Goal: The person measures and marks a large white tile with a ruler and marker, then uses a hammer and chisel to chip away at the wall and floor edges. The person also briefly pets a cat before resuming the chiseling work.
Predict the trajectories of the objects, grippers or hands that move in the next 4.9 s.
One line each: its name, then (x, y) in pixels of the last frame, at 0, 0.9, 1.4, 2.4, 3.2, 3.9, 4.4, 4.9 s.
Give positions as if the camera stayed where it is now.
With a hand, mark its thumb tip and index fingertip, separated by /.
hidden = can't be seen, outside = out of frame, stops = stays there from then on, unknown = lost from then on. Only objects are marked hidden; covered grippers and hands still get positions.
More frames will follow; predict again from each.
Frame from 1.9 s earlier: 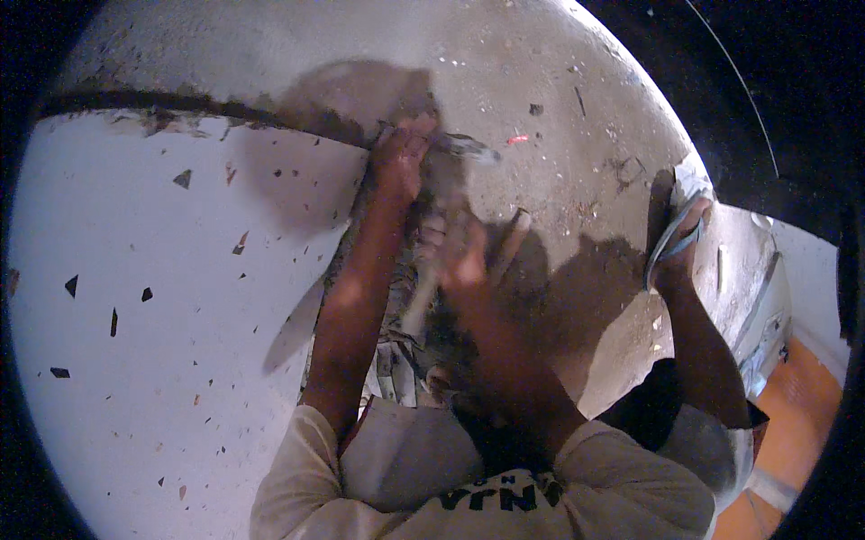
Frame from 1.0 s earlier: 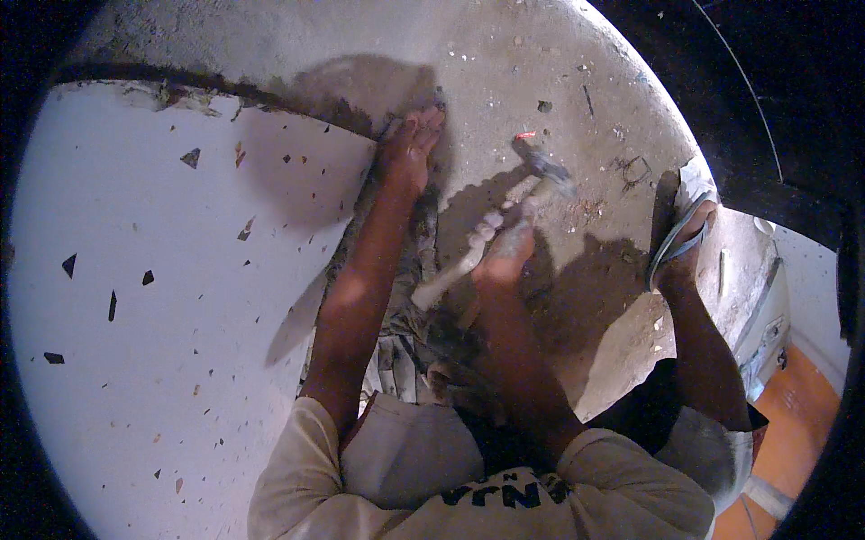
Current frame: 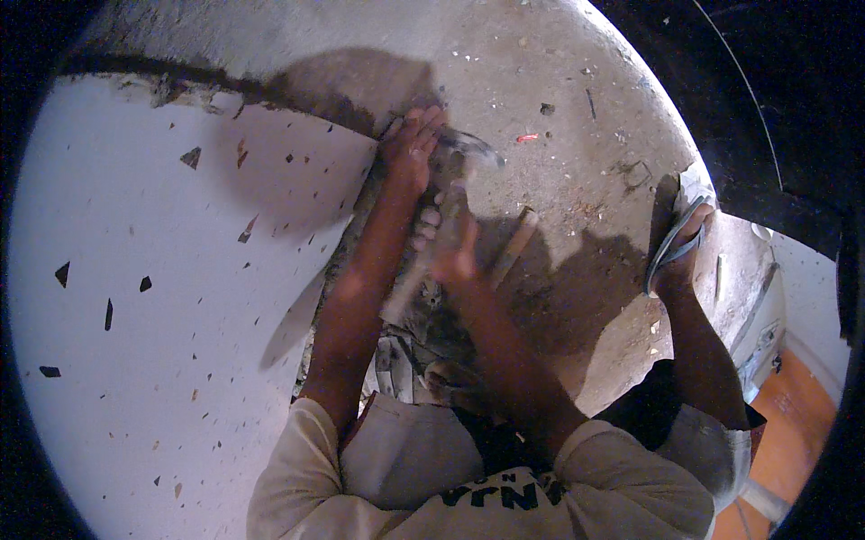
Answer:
metal hammer with pale wooden handle: (443, 205) (457, 200) (483, 207) (493, 216) (486, 206) (489, 206) (489, 195) (480, 220)
left hand: (418, 112)/(422, 109) (400, 116)/(409, 111) (406, 120)/(411, 113) (412, 124)/(416, 120) (409, 121)/(413, 116) (404, 123)/(411, 114) (413, 123)/(420, 113) (412, 129)/(409, 121)
right hand: (471, 202)/(445, 206) (479, 195)/(455, 199) (498, 190)/(476, 201) (503, 205)/(482, 216) (498, 188)/(474, 192) (490, 194)/(469, 196) (491, 178)/(476, 194) (485, 193)/(487, 179)

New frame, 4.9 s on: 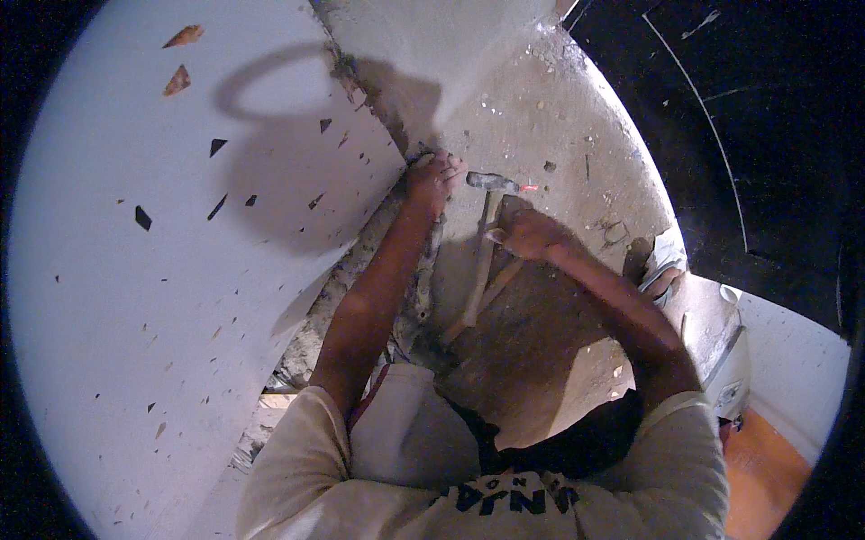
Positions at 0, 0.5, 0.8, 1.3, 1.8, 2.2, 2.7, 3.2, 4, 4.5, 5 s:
black and white marker: hidden hidden hidden hidden hidden hidden (385, 350) (387, 363) (388, 355) (399, 343) (474, 312)
left hand: (446, 164)/(444, 156) (450, 173)/(451, 170) (431, 201)/(429, 199) (445, 318)/(411, 298) (502, 318)/(478, 282) (391, 353)/(373, 348) (395, 370)/(387, 368) (393, 397)/(384, 399) (399, 382)/(391, 379) (416, 371)/(407, 368) (472, 340)/(465, 335)
right hand: (497, 232)/(500, 222) (573, 202)/(578, 188) (524, 195)/(528, 188) (471, 266)/(471, 252) (483, 238)/(476, 228) (518, 214)/(512, 203) (505, 225)/(497, 212) (502, 242)/(494, 228) (498, 250)/(491, 237) (484, 268)/(467, 253) (491, 292)/(479, 282)

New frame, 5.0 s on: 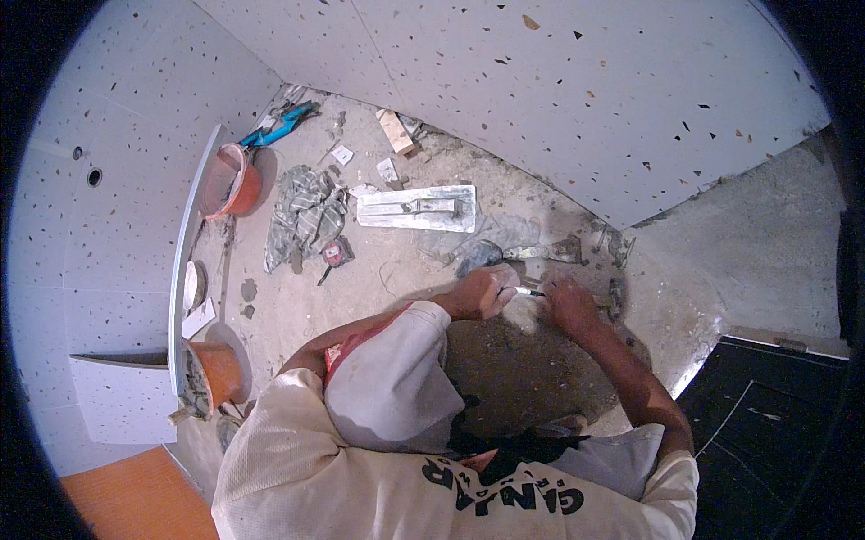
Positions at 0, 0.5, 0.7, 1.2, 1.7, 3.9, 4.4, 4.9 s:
black and white marker: (530, 292) (550, 290) (552, 291) (542, 281) (579, 264) (691, 327) (689, 306) (681, 296)
left hand: (512, 292)/(511, 287) (367, 252)/(359, 230) (350, 267)/(338, 240) (341, 259)/(336, 234) (350, 228)/(352, 222) unknown
right hand: (545, 304)/(550, 292) (559, 305)/(563, 297) (558, 307)/(563, 298) (551, 303)/(556, 294) (578, 283)/(584, 272) (710, 326)/(707, 325) (707, 311)/(705, 310) (701, 300)/(698, 298)

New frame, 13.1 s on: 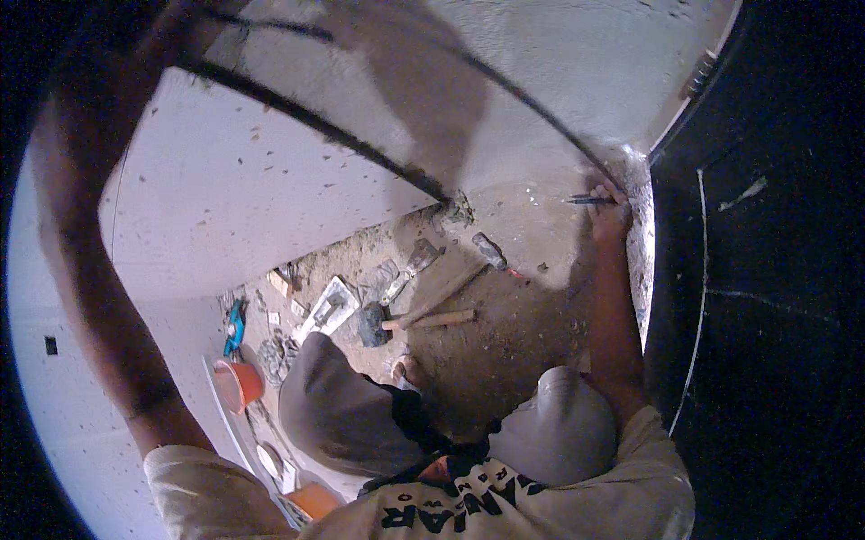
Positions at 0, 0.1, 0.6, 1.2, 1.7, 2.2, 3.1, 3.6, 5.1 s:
black and white marker: (592, 201) (585, 202) (567, 222) (499, 231) (442, 242) (416, 292) (435, 273) (366, 256) (362, 267)
red and black tape measure: (169, 27) (137, 109) (280, 330) (332, 374) (336, 382) stops
right hand: (613, 186)/(605, 178) (616, 191)/(605, 181) (558, 202)/(554, 204) (503, 242)/(497, 225) (449, 254)/(445, 243) (419, 309)/(421, 294) (428, 288)/(437, 279) (356, 244)/(361, 243) (353, 264)/(353, 259)

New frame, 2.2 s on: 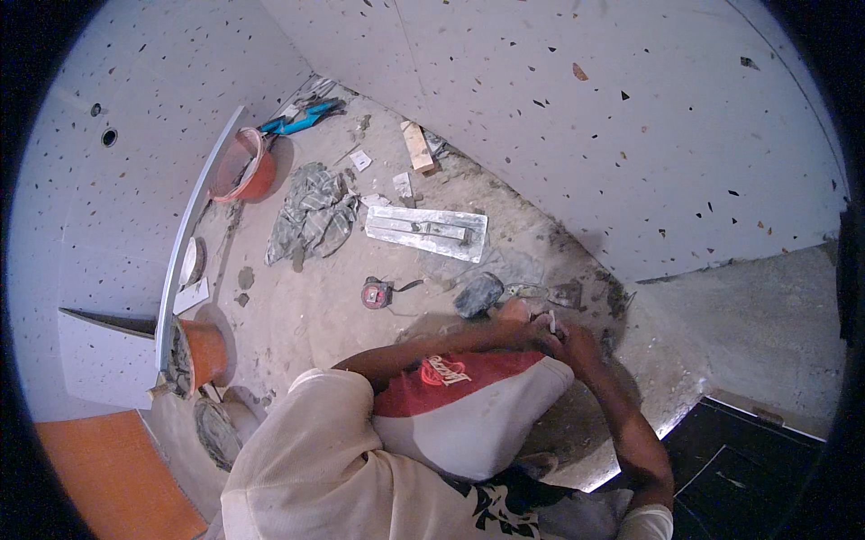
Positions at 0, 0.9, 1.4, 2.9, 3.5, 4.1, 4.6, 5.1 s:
black and white marker: (553, 324) (579, 329) (600, 290) (571, 278) (566, 282) (501, 280) (444, 255) (444, 255)
left hand: (549, 324)/(546, 317) (525, 278)/(525, 279) (532, 285)/(541, 285) (526, 273)/(535, 277) (520, 275)/(527, 281) (479, 278)/(478, 279) (355, 166)/(351, 166) (336, 169)/(332, 168)
right hand: (545, 340)/(551, 328) (568, 335)/(572, 332) (616, 281)/(610, 279) (583, 279)/(586, 274) (572, 277)/(572, 276) (556, 289)/(560, 280) (615, 342)/(616, 332) (704, 493)/(707, 492)

